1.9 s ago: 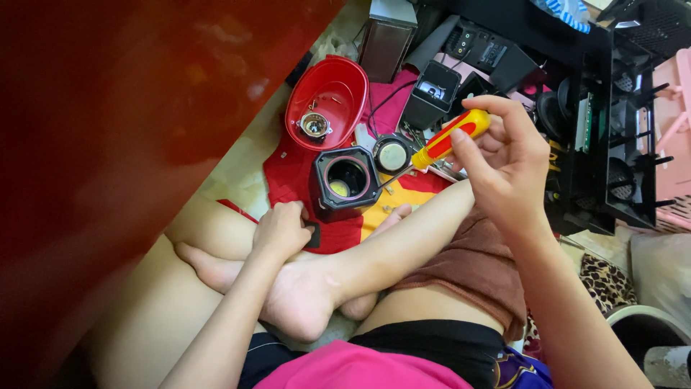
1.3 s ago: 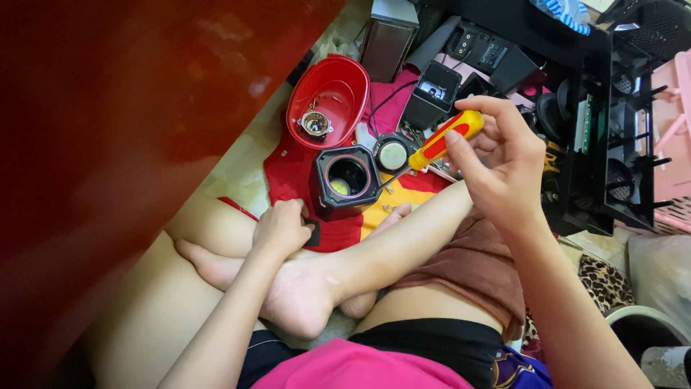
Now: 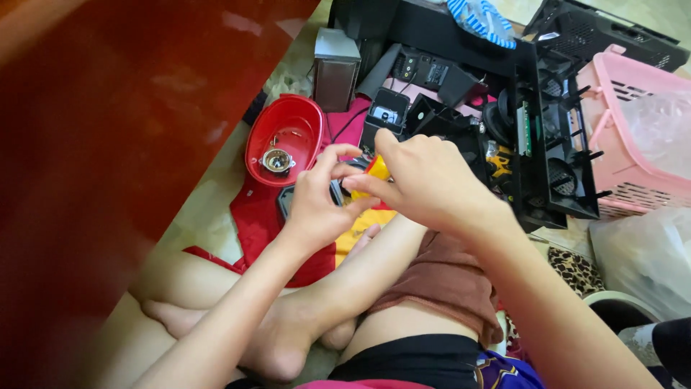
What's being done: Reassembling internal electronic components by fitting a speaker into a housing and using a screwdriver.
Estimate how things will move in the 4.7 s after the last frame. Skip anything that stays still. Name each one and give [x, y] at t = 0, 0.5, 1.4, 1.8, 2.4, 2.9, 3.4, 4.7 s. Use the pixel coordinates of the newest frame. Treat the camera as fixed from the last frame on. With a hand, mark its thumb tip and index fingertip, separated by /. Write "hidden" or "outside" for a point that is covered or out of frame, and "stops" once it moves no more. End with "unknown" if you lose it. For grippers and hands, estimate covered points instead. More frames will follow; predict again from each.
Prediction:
left hand: [377, 204]/[361, 156] [374, 199]/[363, 157] [376, 204]/[368, 188] [378, 207]/[371, 191] [378, 202]/[367, 194] [377, 208]/[372, 184] [372, 209]/[360, 204] [310, 236]/[291, 195]
right hand: [355, 180]/[381, 158] [378, 185]/[369, 160] [391, 191]/[375, 166] [365, 183]/[413, 174] [366, 175]/[410, 173] [362, 178]/[406, 173] [374, 197]/[375, 177] [363, 183]/[376, 160]

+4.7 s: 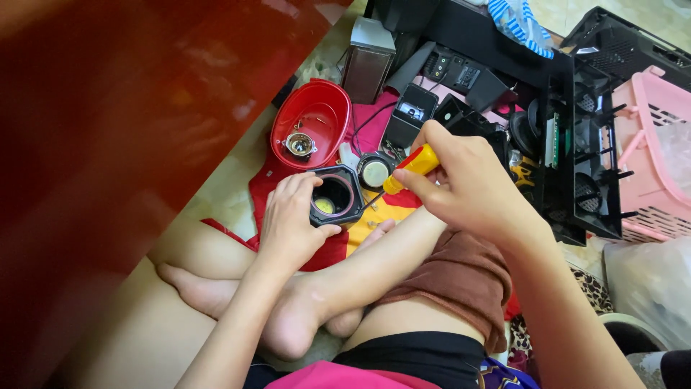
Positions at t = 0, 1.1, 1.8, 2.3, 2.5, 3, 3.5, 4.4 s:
yellow and red screwdriver: [407, 173] [398, 175] [398, 167] [394, 168] [389, 175] [395, 172] [393, 177] [389, 170]
left hand: [334, 228]/[321, 185] [335, 226]/[325, 190] [414, 177]/[396, 161] [403, 181]/[398, 176] [409, 187]/[400, 182] [405, 180]/[397, 179] [408, 189]/[405, 181] [401, 184]/[392, 179]
right hand: [404, 180]/[420, 158] [393, 182]/[414, 168] [404, 177]/[403, 138] [379, 175]/[414, 159] [384, 187]/[398, 158] [382, 171]/[421, 164] [388, 188]/[403, 165] [372, 177]/[415, 167]

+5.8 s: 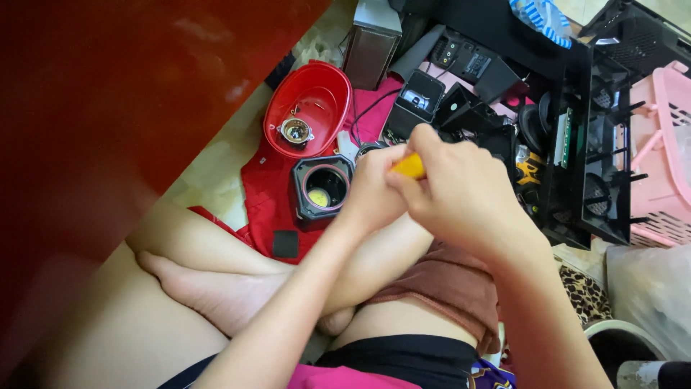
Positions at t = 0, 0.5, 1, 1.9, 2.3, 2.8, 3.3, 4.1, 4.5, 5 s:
yellow and red screwdriver: [406, 168] [403, 175] [407, 168] [428, 149] [372, 160] [364, 163] [361, 165] [340, 166] [364, 165] [350, 159]
black square speaker housing with round opening: [323, 189] [323, 189] [323, 189] [323, 189] [322, 184] [321, 186] [321, 186] [318, 186] [302, 177] [302, 177]
left hand: [420, 182]/[420, 168] [423, 186]/[412, 182] [417, 179]/[403, 173] [344, 204]/[322, 172] [314, 215]/[296, 211] [312, 216]/[295, 216] [311, 215]/[296, 215] [316, 217]/[295, 209] [378, 181]/[359, 183] [378, 172]/[367, 170]
right hand: [395, 179]/[424, 160] [396, 194]/[415, 160] [393, 150]/[426, 160] [426, 123]/[439, 133] [364, 138]/[383, 139] [356, 142]/[373, 140] [352, 143]/[370, 143] [319, 157]/[351, 164] [335, 168]/[355, 129] [359, 189]/[355, 139]

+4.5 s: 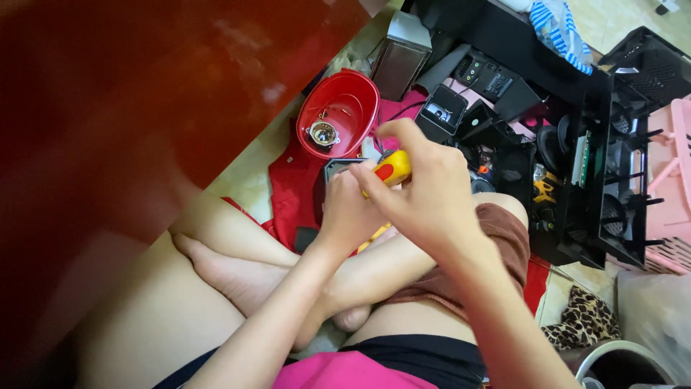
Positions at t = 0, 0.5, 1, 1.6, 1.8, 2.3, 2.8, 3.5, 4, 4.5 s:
yellow and red screwdriver: [387, 173] [375, 167] [388, 158] [380, 170] [378, 166] [383, 166] [375, 166] [389, 165] [386, 171] [380, 167]
left hand: [398, 189]/[380, 190] [399, 181]/[388, 178] [398, 176]/[390, 172] [391, 164]/[393, 169] [402, 178]/[401, 165] [401, 174]/[395, 172] [387, 186]/[392, 175] [391, 181]/[387, 182] [405, 207]/[389, 183] [400, 179]/[394, 175]
right hand: [362, 173]/[382, 138] [382, 194]/[381, 148] [365, 162]/[415, 156] [373, 154]/[414, 157] [382, 176]/[396, 153] [367, 158]/[410, 156] [374, 179]/[395, 159] [372, 168]/[412, 165] [375, 162]/[421, 167] [375, 176]/[394, 159]

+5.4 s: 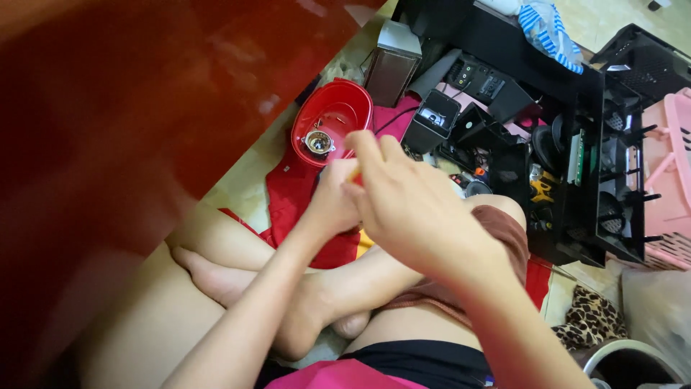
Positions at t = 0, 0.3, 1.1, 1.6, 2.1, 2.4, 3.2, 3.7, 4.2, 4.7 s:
yellow and red screwdriver: [356, 178] [364, 172] [365, 177] [370, 184] [358, 173] [353, 179] [365, 182] [363, 180] [355, 173] [349, 166]
left hand: [386, 200]/[381, 186] [385, 189]/[373, 187] [373, 196]/[377, 191] [389, 191]/[377, 190] [368, 187]/[374, 175] [376, 196]/[368, 192] [387, 191]/[380, 171] [385, 190]/[370, 188] [376, 190]/[367, 191] [374, 185]/[371, 173]
right hand: [350, 190]/[358, 147] [345, 180]/[385, 163] [359, 188]/[389, 167] [360, 187]/[394, 173] [345, 181]/[380, 165] [342, 188]/[377, 171] [348, 185]/[379, 159] [359, 156]/[404, 174] [340, 182]/[371, 157] [347, 175]/[364, 156]

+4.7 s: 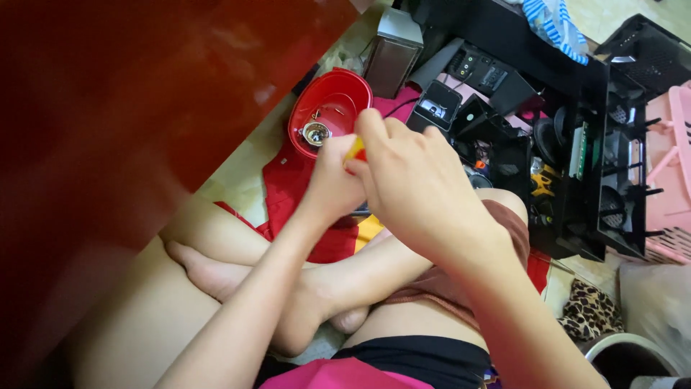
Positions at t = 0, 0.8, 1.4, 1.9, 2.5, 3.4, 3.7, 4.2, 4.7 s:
yellow and red screwdriver: [356, 152] [366, 172] [359, 165] [355, 165] [345, 168] [449, 168] [433, 180] [432, 185] [433, 186]
black square speaker housing with round opening: [328, 173] [328, 173] [328, 173] [328, 173] [328, 173] [328, 173] [328, 173] [364, 177] [367, 176]
left hand: [381, 172]/[378, 161] [387, 185]/[376, 177] [372, 183]/[371, 172] [368, 182]/[364, 176] [362, 182]/[352, 183] [317, 222]/[299, 189] [347, 234]/[308, 173] [365, 226]/[317, 162] [360, 232]/[325, 161]
right hand: [354, 162]/[372, 142] [355, 179]/[386, 161] [361, 173]/[363, 149] [354, 177]/[370, 158] [340, 163]/[374, 155] [483, 158]/[478, 179] [452, 190]/[432, 198] [452, 196]/[430, 198] [451, 198]/[426, 199]

